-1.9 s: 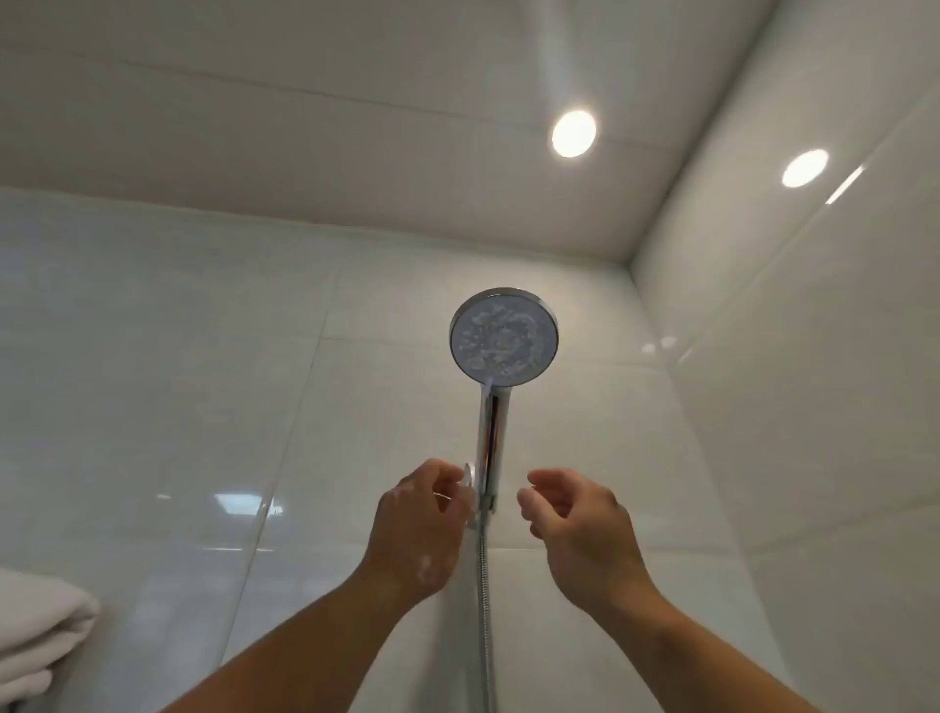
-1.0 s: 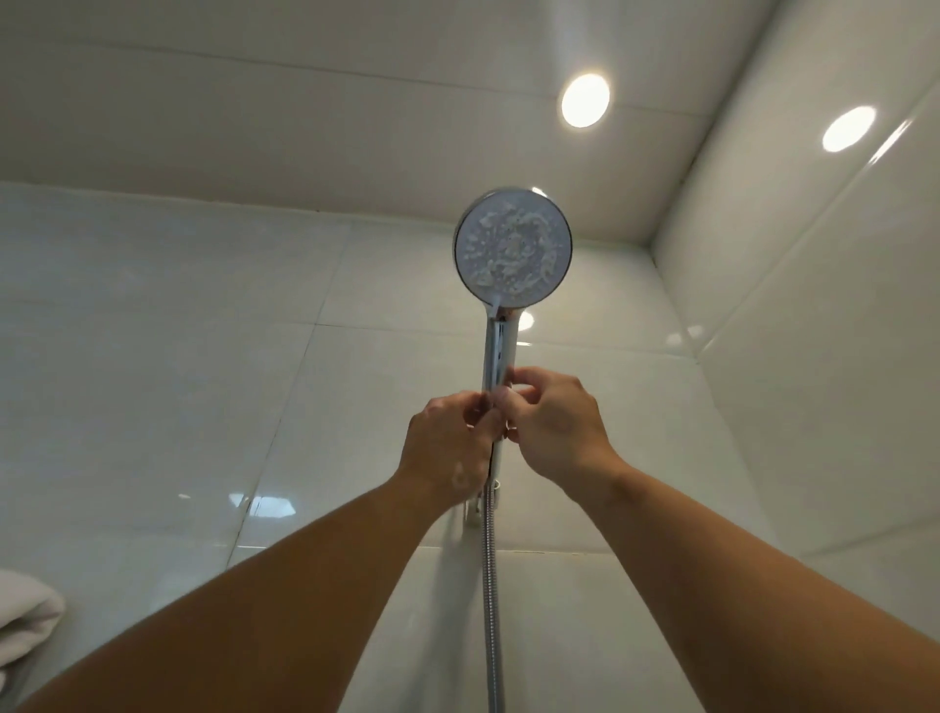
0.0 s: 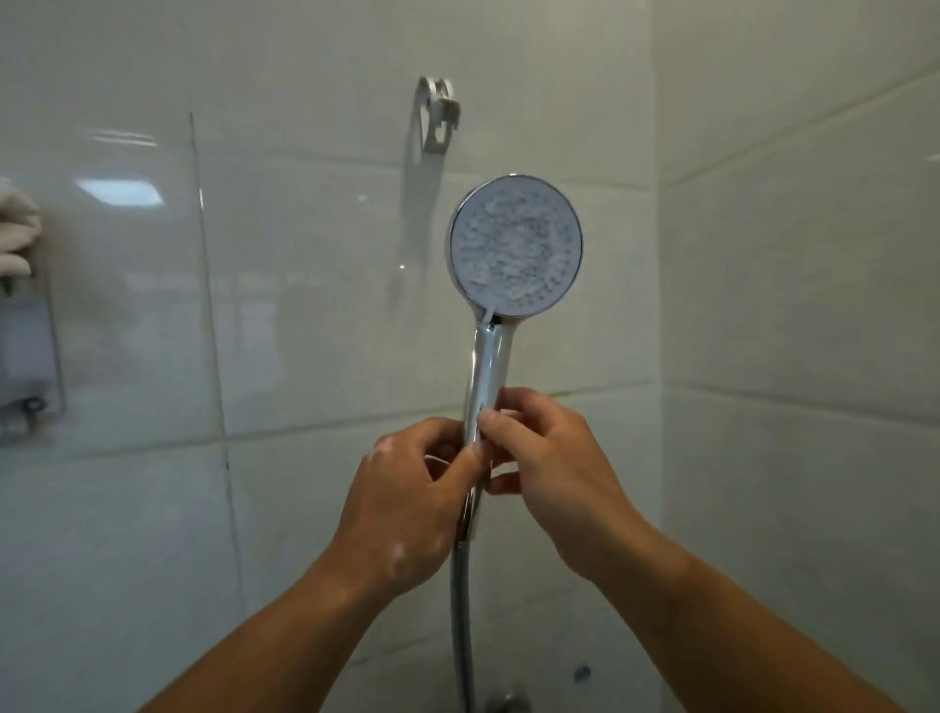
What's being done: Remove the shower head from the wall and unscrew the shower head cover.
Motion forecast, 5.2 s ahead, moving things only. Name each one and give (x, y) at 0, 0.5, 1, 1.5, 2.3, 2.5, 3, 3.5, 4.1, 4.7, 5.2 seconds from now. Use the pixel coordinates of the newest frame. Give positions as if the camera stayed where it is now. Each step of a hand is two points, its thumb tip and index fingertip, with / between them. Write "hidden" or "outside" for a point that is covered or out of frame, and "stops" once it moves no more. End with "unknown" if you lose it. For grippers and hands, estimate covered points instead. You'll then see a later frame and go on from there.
chrome handheld shower head: (510, 266) outside outside outside outside outside outside outside outside outside outside
flexible metal shower hose: (461, 632) outside outside outside outside outside outside outside outside outside outside
left hand: (492, 428)/(493, 439) outside outside outside outside outside outside outside outside outside outside
right hand: (481, 408)/(466, 405) outside outside outside outside outside outside outside outside outside outside

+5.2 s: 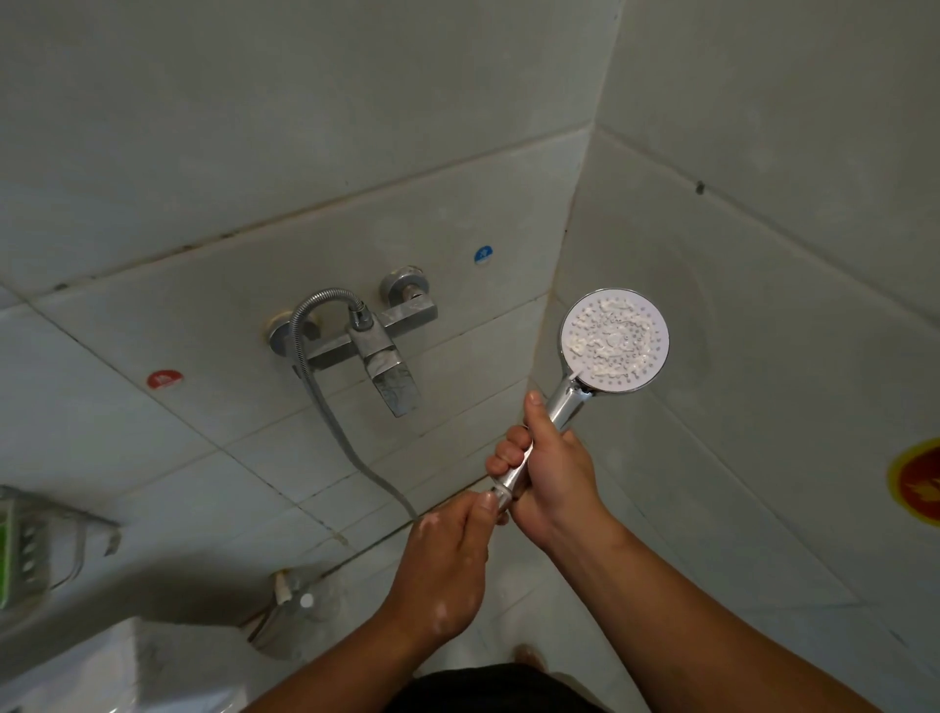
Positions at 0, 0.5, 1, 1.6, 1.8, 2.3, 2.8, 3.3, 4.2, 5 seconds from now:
chrome handheld shower head: (607, 353) (606, 348) (611, 344) (614, 339) (612, 336) (615, 335) (618, 336) (623, 335) (628, 344) (567, 401)
flexible metal shower hose: (361, 466) (357, 467) (362, 463) (356, 464) (356, 464) (358, 462) (354, 468) (359, 467) (356, 467) (390, 449)
left hand: (492, 489)/(502, 524) (490, 484)/(496, 516) (510, 487)/(495, 502) (506, 487)/(491, 496) (479, 475)/(500, 520) (476, 475)/(499, 520) (489, 481)/(498, 521) (483, 476)/(501, 524) (500, 476)/(489, 503) (490, 511)/(487, 523)
right hand: (522, 392)/(536, 425) (522, 387)/(531, 419) (526, 383)/(531, 411) (529, 377)/(530, 402) (527, 378)/(532, 406) (529, 378)/(533, 407) (531, 377)/(537, 407) (534, 375)/(538, 404) (538, 379)/(541, 406) (515, 447)/(521, 462)

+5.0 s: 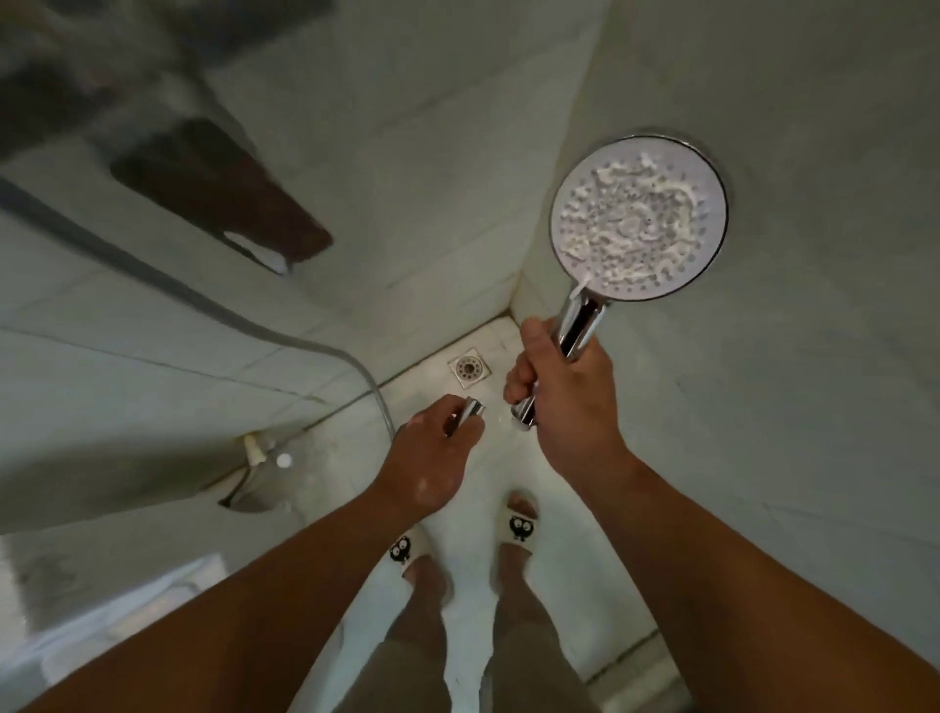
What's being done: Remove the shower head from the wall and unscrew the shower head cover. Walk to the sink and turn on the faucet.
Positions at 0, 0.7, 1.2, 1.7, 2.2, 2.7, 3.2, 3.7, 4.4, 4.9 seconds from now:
chrome handheld shower head: (630, 238) (520, 376) (505, 392) (492, 397) (354, 478) outside hidden hidden hidden hidden
flexible metal shower hose: (279, 338) (417, 390) (400, 423) (247, 315) (247, 315) (247, 315) (247, 315) hidden hidden hidden
left hand: (480, 412)/(477, 426) (470, 433)/(464, 435) (459, 443)/(456, 438) (475, 448)/(483, 450) (406, 536)/(422, 556) outside outside unknown
right hand: (524, 322)/(534, 348) (497, 413)/(506, 423) (490, 426)/(498, 433) (481, 441)/(486, 453) (384, 597)/(386, 616) outside outside unknown

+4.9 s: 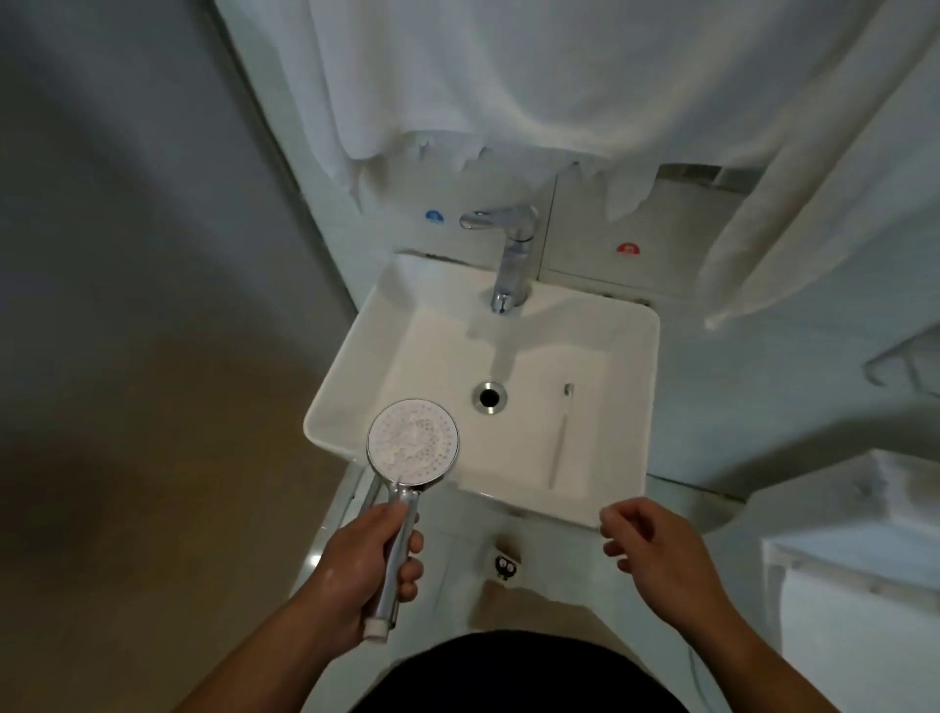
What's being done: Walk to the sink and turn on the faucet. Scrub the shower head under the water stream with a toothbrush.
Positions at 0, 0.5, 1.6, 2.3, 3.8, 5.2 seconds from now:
chrome handheld shower head: (411, 453) (464, 381) (483, 362) (474, 366) (438, 385) (441, 388)
chrome faucet lever: (499, 219) (499, 219) (494, 229) (501, 228) (518, 230) (518, 230)
white toothbrush: (561, 434) (561, 434) (561, 434) (561, 434) (501, 424) (474, 413)
left hand: (408, 501)/(420, 520) (454, 412)/(461, 427) (460, 388)/(462, 409) (449, 391)/(452, 410) (417, 404)/(415, 426) (422, 402)/(416, 428)
right hand: (603, 514)/(602, 527) (543, 274)/(548, 263) (461, 225)/(478, 207) (469, 215)/(485, 199) (509, 434)/(494, 435) (484, 421)/(478, 403)

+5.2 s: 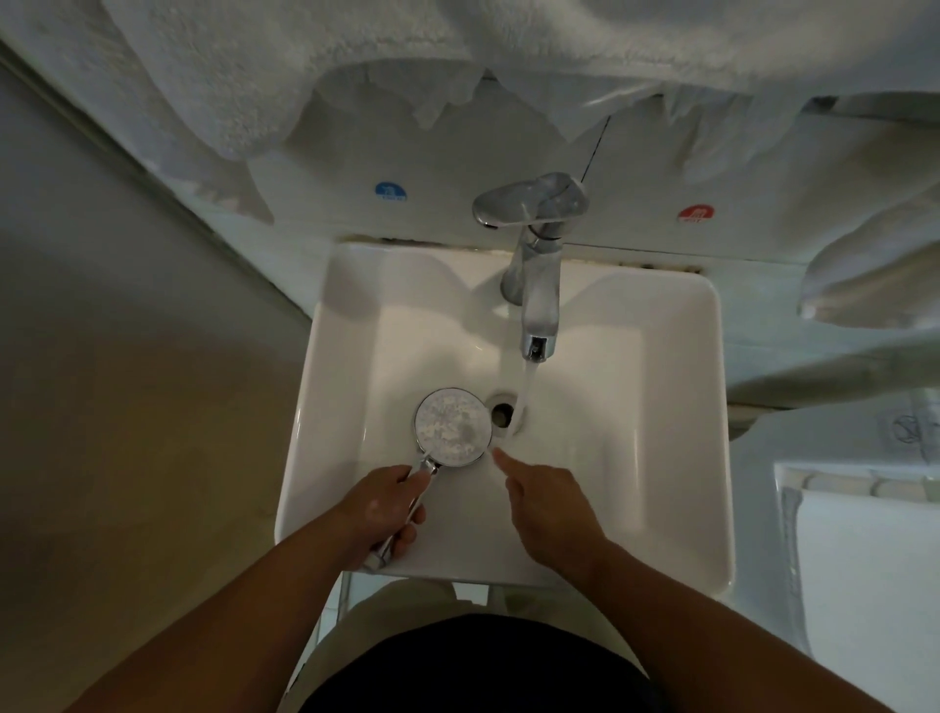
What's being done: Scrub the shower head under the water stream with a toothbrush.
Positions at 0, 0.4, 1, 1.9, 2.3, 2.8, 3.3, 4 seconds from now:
white toothbrush: (493, 450) (511, 433) (503, 450) (496, 441) (490, 434) (473, 438) (476, 435) (457, 431)
right hand: (514, 469)/(498, 440) (529, 455)/(515, 425) (524, 470)/(507, 438) (519, 456)/(502, 429) (511, 451)/(495, 427) (494, 455)/(481, 429) (499, 453)/(483, 424) (481, 457)/(468, 421)

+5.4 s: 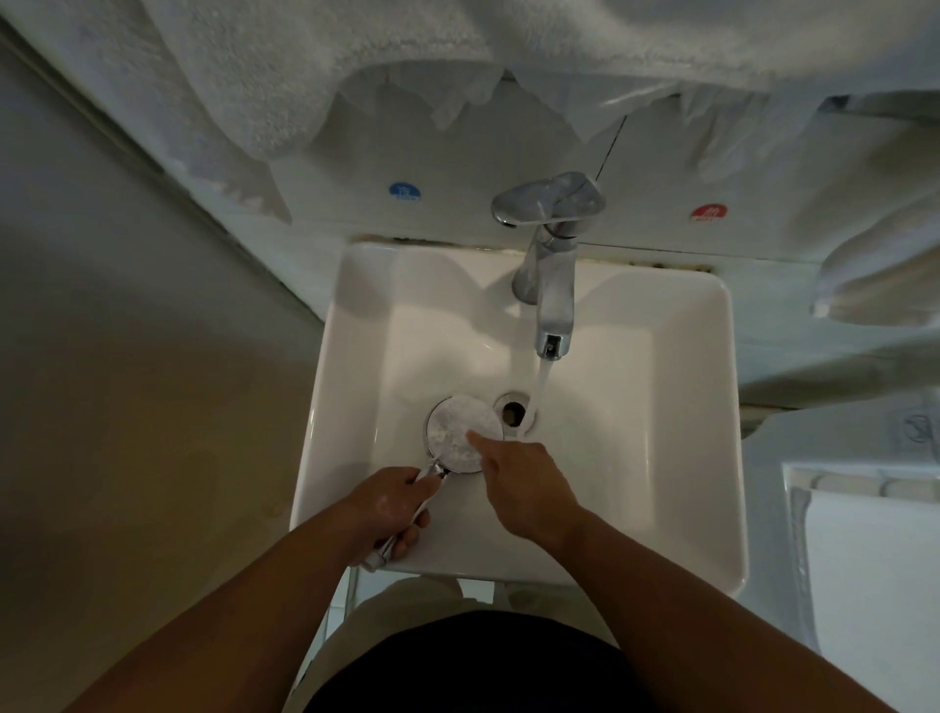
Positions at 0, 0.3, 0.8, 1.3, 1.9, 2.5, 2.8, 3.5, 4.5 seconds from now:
white toothbrush: (466, 431) (463, 431) (465, 433) (466, 434) (494, 421) (470, 456) (476, 446) (466, 435) (480, 434)
right hand: (487, 451)/(473, 425) (486, 449)/(470, 423) (490, 456)/(470, 424) (491, 459)/(471, 427) (514, 447)/(495, 413) (495, 474)/(475, 446) (500, 465)/(481, 437) (487, 464)/(468, 430) (505, 459)/(488, 425)

